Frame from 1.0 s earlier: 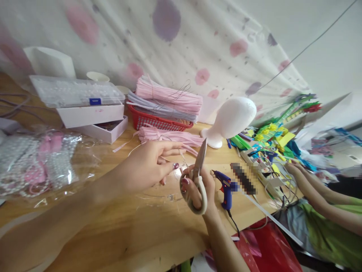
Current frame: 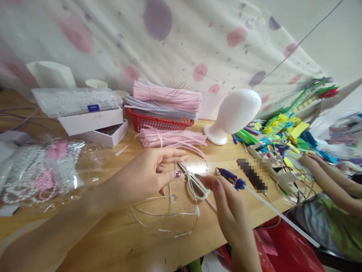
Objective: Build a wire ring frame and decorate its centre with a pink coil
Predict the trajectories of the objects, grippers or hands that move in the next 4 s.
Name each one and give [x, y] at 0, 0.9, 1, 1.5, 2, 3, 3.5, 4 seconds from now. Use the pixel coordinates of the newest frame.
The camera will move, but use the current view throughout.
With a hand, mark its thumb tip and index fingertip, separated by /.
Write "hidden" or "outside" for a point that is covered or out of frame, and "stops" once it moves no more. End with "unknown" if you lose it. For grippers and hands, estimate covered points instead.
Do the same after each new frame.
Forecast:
white-handled scissors: [192, 181] [192, 181] [192, 181] [192, 181] [192, 181] [192, 181] [192, 181] [199, 170]
wire ring frame: [165, 199] [165, 200] [165, 200] [165, 202] [165, 196] [165, 190] [160, 186] [157, 182]
left hand: [179, 174]/[188, 152] [190, 173]/[190, 150] [190, 173]/[190, 151] [186, 176]/[196, 161] [185, 175]/[192, 161] [182, 173]/[191, 159] unknown
right hand: [209, 185]/[198, 183] [194, 201]/[187, 216] [193, 202]/[188, 216] [189, 206]/[186, 222] [187, 207]/[181, 212] [210, 180]/[210, 185] [215, 184]/[212, 186] [199, 178]/[200, 178]

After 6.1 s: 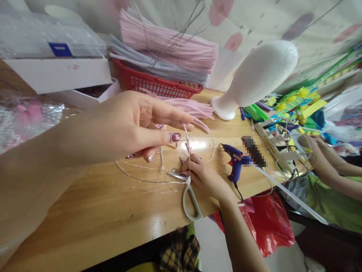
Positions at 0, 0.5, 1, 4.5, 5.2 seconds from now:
wire ring frame: hidden hidden [155, 161] [162, 163] [163, 163]
right hand: [185, 169]/[184, 176] [206, 157]/[204, 161] [259, 138]/[260, 124] unknown

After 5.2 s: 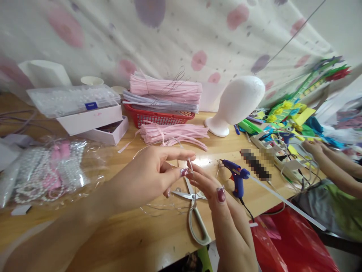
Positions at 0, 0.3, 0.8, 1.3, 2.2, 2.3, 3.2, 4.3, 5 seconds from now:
wire ring frame: [165, 181] [165, 181] [166, 180] [178, 164] [182, 156] [180, 158] [184, 152] [186, 143] [186, 154]
left hand: [184, 169]/[196, 155] [188, 172]/[199, 156] [187, 173]/[197, 156] [177, 159]/[186, 141] [166, 128]/[176, 128] [166, 132]/[176, 133] [159, 122]/[159, 121] [162, 128]/[155, 122] [179, 149]/[182, 151]
right hand: [215, 189]/[196, 171] [218, 184]/[193, 173] [192, 168]/[190, 179] [208, 157]/[207, 164] [212, 153]/[207, 156] [210, 154]/[206, 157] [222, 155]/[212, 155] [215, 155]/[206, 155] [220, 158]/[207, 160]

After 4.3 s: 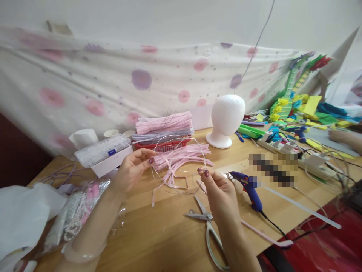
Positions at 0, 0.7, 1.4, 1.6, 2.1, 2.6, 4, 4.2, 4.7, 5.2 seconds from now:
wire ring frame: [179, 165] [180, 174] [186, 182] [186, 183] [185, 183] [184, 183] [176, 190] [177, 189] [178, 191] [177, 197]
left hand: [158, 159]/[154, 155] [173, 172]/[176, 172] [166, 173]/[174, 179] [170, 175]/[177, 178] [172, 184]/[186, 186] [168, 177]/[183, 180] [181, 183]/[184, 191] [180, 182]/[184, 188] [179, 182]/[182, 188] [180, 183]/[190, 180]
right hand: [203, 170]/[199, 171] [205, 172]/[201, 176] [210, 176]/[209, 187] [209, 175]/[210, 192] [206, 176]/[212, 194] [208, 177]/[216, 196] [192, 182]/[187, 184] [196, 178]/[188, 185] [201, 177]/[190, 182] [191, 189]/[192, 202]

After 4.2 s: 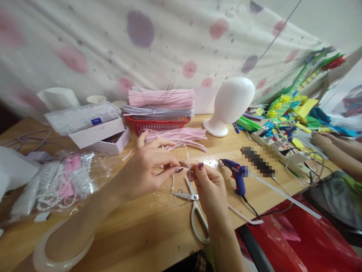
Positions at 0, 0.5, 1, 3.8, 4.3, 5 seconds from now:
wire ring frame: [173, 171] [173, 173] [172, 179] [179, 202] [179, 174] [172, 187]
left hand: [177, 164]/[180, 171] [176, 163]/[178, 170] [178, 165]/[189, 163] [165, 140]/[166, 139] [162, 145]/[156, 143] [156, 160]/[157, 159]
right hand: [196, 162]/[184, 167] [201, 161]/[187, 164] [188, 173]/[189, 186] [252, 214]/[224, 195] [215, 163]/[209, 169] [189, 164]/[189, 167]

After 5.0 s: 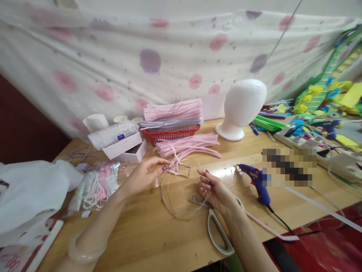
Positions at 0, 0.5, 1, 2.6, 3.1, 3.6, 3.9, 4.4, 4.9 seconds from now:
wire ring frame: [184, 192] [171, 201] [172, 201] [177, 179] [178, 186] [181, 198] [181, 217] [175, 261] [178, 222]
left hand: [168, 166]/[169, 165] [166, 177]/[166, 180] [162, 188]/[165, 191] [146, 167]/[151, 163] unknown

